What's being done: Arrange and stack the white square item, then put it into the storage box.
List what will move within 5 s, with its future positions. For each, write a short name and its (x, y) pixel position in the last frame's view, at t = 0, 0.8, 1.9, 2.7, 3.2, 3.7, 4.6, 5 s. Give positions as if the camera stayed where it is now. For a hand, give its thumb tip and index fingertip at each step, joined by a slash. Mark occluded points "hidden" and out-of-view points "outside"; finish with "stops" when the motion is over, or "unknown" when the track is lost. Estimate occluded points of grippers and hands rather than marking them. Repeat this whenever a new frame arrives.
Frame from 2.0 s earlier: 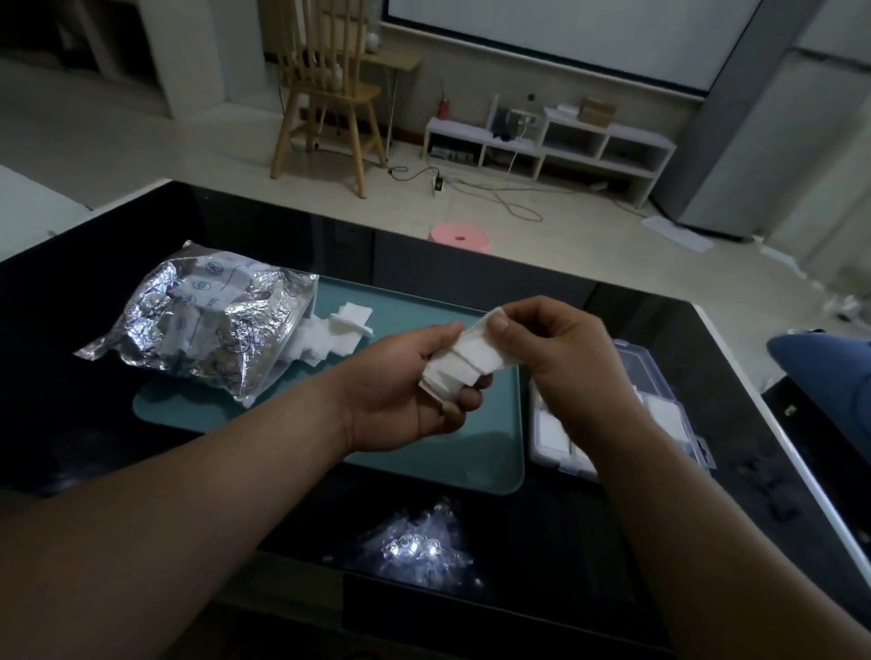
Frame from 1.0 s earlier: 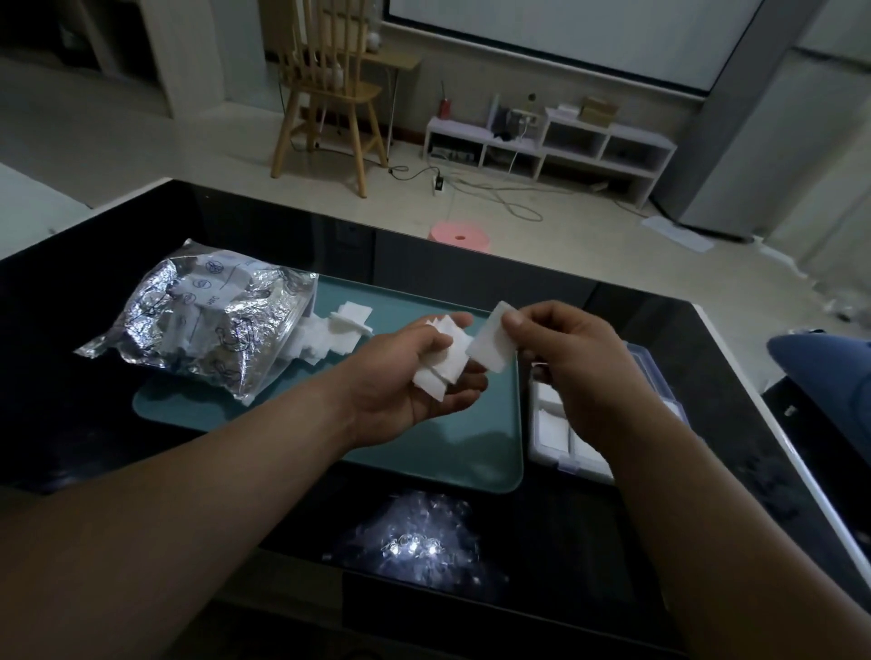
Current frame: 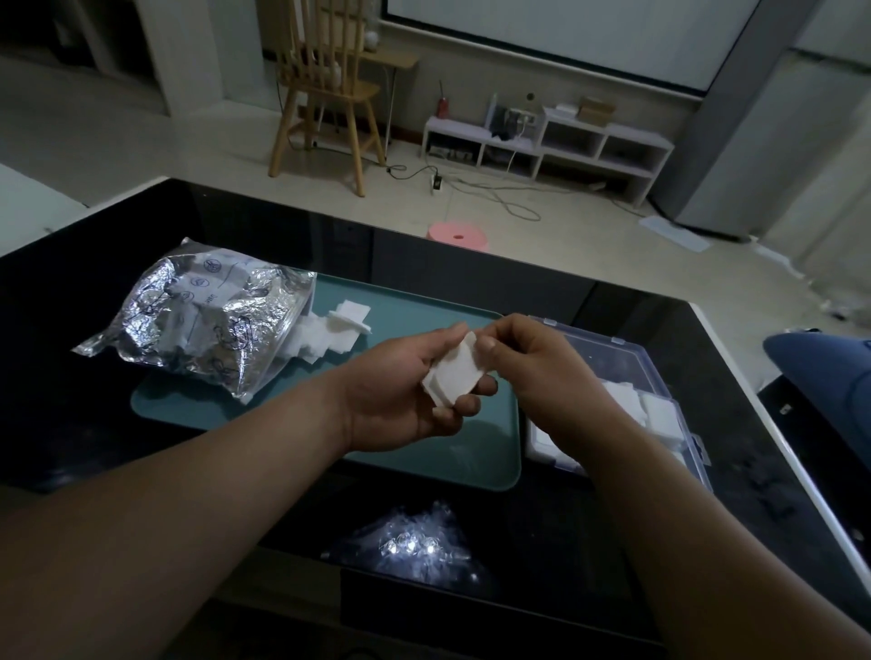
stack of white square pads: (453, 372) (456, 365) (482, 371) (516, 368) (521, 376) (525, 392) (556, 384) (622, 368)
left hand: (471, 330)/(507, 354) (466, 318)/(501, 347) (470, 334)/(492, 341) (519, 349)/(543, 356) (518, 348)/(533, 350) (535, 336)/(588, 376) (561, 353)/(596, 365) (572, 322)/(563, 337)
right hand: (480, 337)/(477, 346) (448, 397)/(478, 357) (507, 371)/(516, 373) (520, 388)/(528, 393) (527, 395)/(539, 401) (510, 425)/(542, 403) (583, 377)/(568, 383) (630, 371)/(641, 372)

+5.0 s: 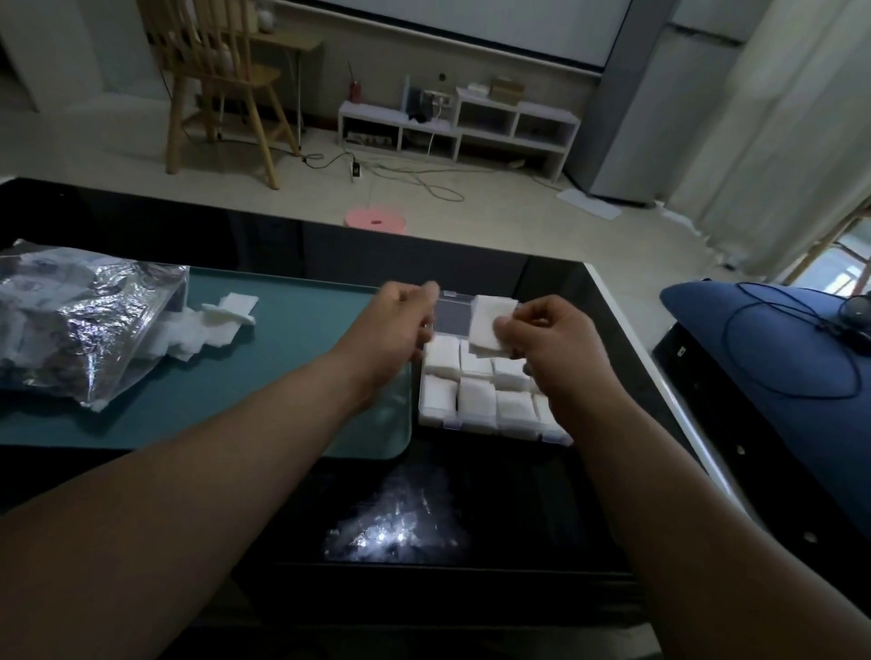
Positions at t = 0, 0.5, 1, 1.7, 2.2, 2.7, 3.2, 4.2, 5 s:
stack of white square pads: (491, 324) (443, 385) (436, 383) (433, 383) hidden hidden hidden hidden (421, 387)
stack of white square pads: (230, 313) (230, 313) (230, 313) (230, 313) (230, 313) (230, 313) (241, 323) (328, 333) (266, 353)
left hand: (437, 285)/(436, 301) (427, 379)/(436, 350) (437, 394)/(440, 371) (444, 396)/(439, 372) (390, 371)/(387, 355) (144, 288)/(165, 270) (209, 334)/(212, 306) (307, 332)/(315, 319) (252, 325)/(275, 313)
right hand: (498, 326)/(509, 326) (455, 385)/(465, 385) (456, 386)/(461, 384) (448, 385)/(460, 381) (404, 357)/(415, 365) (218, 357)/(228, 289) (249, 326)/(264, 339) (351, 327)/(344, 330) (267, 334)/(279, 353)

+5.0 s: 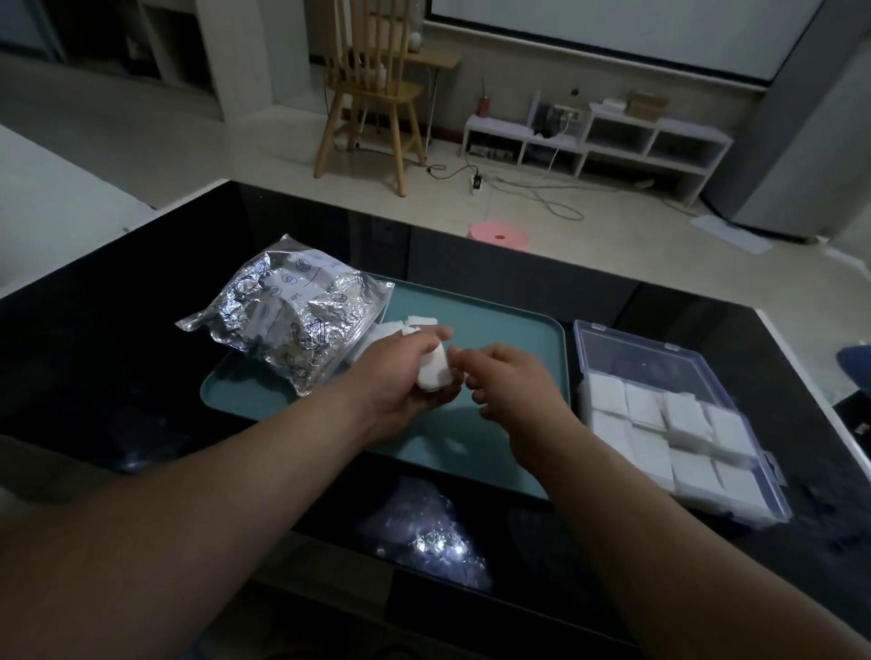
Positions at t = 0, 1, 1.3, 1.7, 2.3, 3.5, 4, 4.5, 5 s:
stack of white square pads: (433, 366) (397, 414) (402, 421) (403, 413) (406, 401) (426, 394) (379, 354) (381, 362) (395, 362)
stack of white square pads: hidden (392, 371) (392, 371) (392, 371) (392, 371) (392, 371) (392, 371) (424, 416) (450, 424)
left hand: (438, 342)/(455, 331) (398, 381)/(409, 369) (408, 400)/(415, 391) (420, 393)/(425, 392) (425, 364)/(423, 362) (446, 329)/(479, 377) (396, 315)/(391, 320) (403, 331)/(398, 330) (412, 329)/(407, 327)
right hand: (453, 353)/(461, 373) (425, 359)/(413, 348) (462, 405)/(466, 364) (465, 414)/(481, 364) (474, 392)/(475, 363) (411, 425)/(435, 383) (435, 376)/(430, 346) (439, 398)/(433, 393) (472, 359)/(474, 374)

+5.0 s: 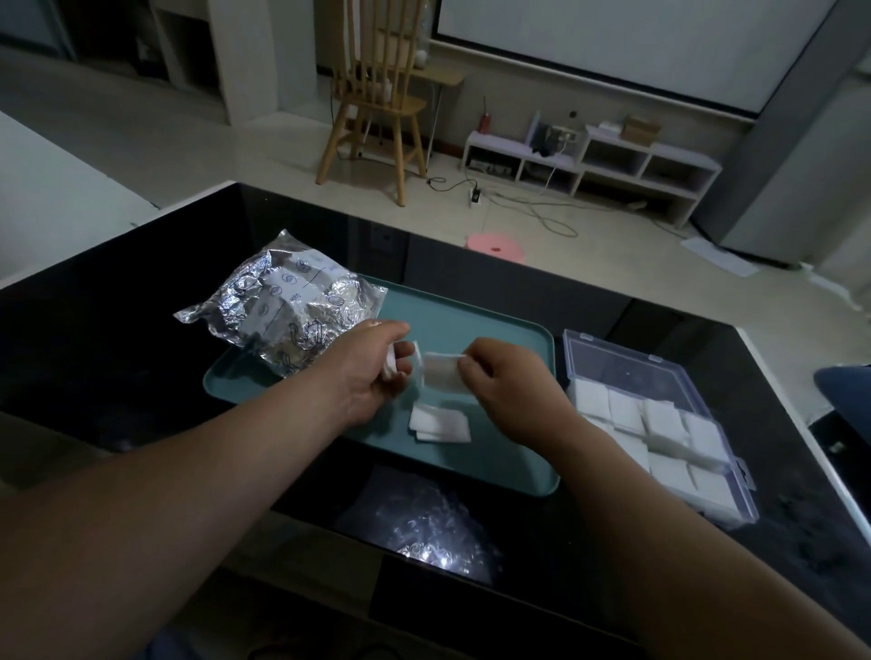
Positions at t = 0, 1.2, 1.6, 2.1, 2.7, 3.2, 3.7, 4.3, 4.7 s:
stack of white square pads: (391, 361) (507, 396) (549, 407) (576, 416) (568, 421) (609, 399) (646, 412) (710, 418) (655, 457)
single white pad: (418, 365) hidden (427, 382) stops
left hand: (409, 329)/(404, 327) (516, 371)/(549, 378) (552, 358)/(606, 386) (571, 369)/(608, 387) (556, 345)/(591, 406) (595, 381)/(600, 361) (615, 402)/(622, 390) (615, 393)/(628, 375) (602, 435)/(613, 431)
right hand: (465, 359)/(466, 373) (510, 414)/(534, 382) (532, 432)/(555, 398) (561, 434)/(595, 409) (559, 420)/(578, 432) (616, 398)/(604, 408) (653, 401)/(634, 409) (706, 412)/(699, 422) (649, 449)/(654, 462)

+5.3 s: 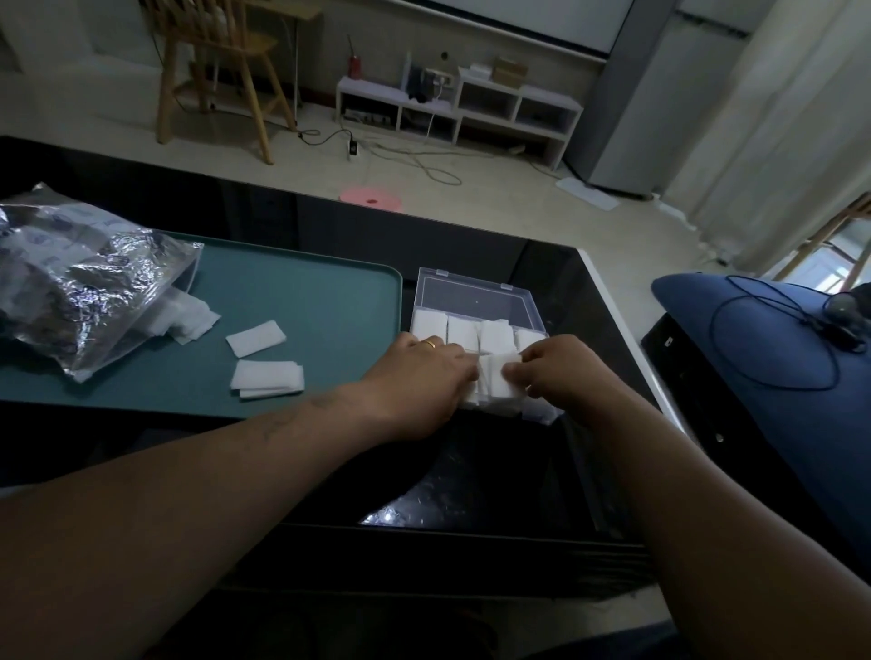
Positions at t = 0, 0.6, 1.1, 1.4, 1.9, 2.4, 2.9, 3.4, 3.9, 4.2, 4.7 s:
stack of white square pads: (267, 378) (267, 378) (267, 378) (248, 374) (285, 347) (261, 307) (242, 325) (236, 331) (230, 330) (276, 303) (462, 319)
left hand: (462, 375)/(474, 370) (487, 383)/(497, 371) (256, 295)/(282, 294) (234, 361)/(238, 339) (252, 338)/(245, 332) (264, 307)/(307, 312) (273, 313)/(296, 316) (283, 297)/(309, 305) (276, 292)/(306, 300) (296, 315)/(319, 305) (407, 327)/(423, 313)
right hand: (505, 370)/(513, 383) (513, 367)/(507, 373) (351, 321)/(345, 325) (260, 395)/(267, 355) (296, 355)/(316, 351) (287, 311)/(286, 314) (246, 370)/(282, 323) (245, 364)/(274, 321) (254, 357)/(271, 320) (311, 311)/(318, 309) (479, 322)/(492, 308)

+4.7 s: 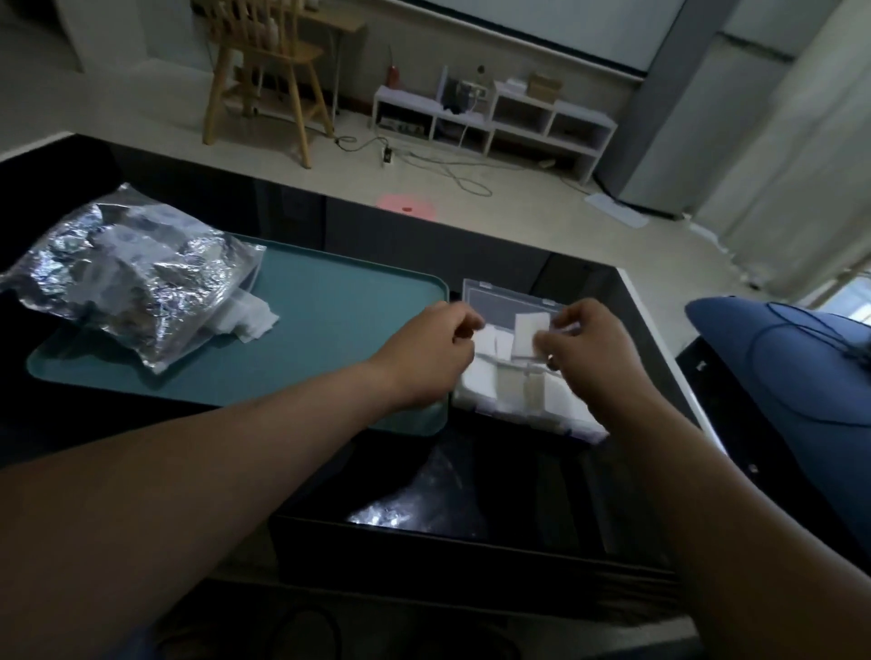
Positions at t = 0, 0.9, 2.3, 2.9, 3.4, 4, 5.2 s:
silver foil bag: (139, 272) (139, 272) (169, 240) (182, 249) (181, 257) stops
stack of white square pads: (531, 336) (488, 375) (488, 375) (488, 375) (488, 375) (488, 375) hidden
bunch of white square pads: hidden hidden hidden (317, 346) (327, 347) (333, 305) (388, 281)
left hand: (465, 339)/(479, 326) (457, 363)/(453, 353) (153, 279)/(191, 261) (248, 299)/(250, 243) (303, 352)/(300, 348) (331, 272)/(335, 297) (337, 263)/(343, 278)
right hand: (535, 339)/(549, 325) (494, 348)/(490, 354) (177, 307)/(187, 280) (308, 367)/(327, 283) (321, 365)/(348, 341) (319, 311)/(329, 323) (393, 298)/(388, 296)

